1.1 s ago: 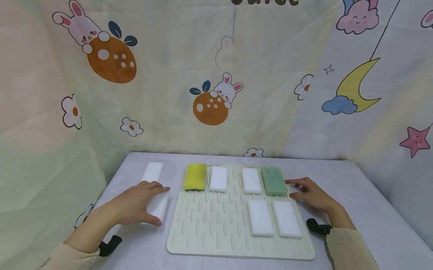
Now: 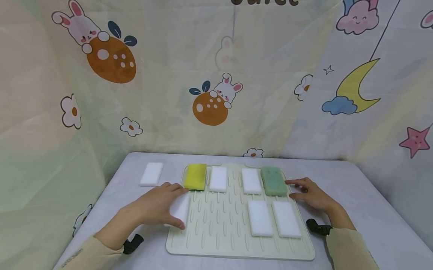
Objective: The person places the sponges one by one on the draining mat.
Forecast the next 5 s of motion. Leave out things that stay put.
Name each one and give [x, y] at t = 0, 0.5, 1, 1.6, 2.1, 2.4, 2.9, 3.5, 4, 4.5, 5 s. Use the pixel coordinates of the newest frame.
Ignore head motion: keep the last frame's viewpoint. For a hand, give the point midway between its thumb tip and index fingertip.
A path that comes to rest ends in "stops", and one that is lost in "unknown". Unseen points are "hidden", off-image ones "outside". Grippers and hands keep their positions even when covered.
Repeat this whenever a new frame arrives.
white sponge: [179, 208] [185, 208] [189, 209] [191, 214] stops
left hand: [187, 210] [196, 209] [199, 211] [201, 215] [201, 216] [200, 216] [196, 206] [186, 196] [172, 186] [163, 181] [159, 179]

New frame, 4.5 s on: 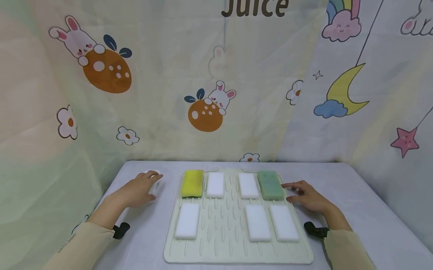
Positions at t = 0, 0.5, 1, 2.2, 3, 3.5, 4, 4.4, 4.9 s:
left hand: [159, 188] [156, 186] [156, 185] [157, 185] [157, 185] [158, 184] [160, 182] [161, 183] [171, 184]

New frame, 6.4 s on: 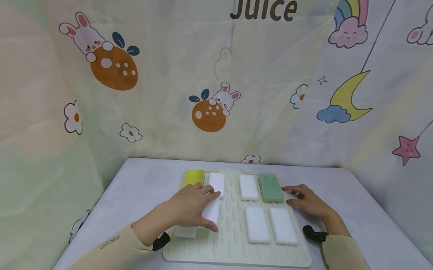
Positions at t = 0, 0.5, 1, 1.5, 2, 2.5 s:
white sponge: [210, 211] [213, 217] [215, 219] [216, 221] stops
left hand: [219, 213] [223, 218] [224, 221] stops

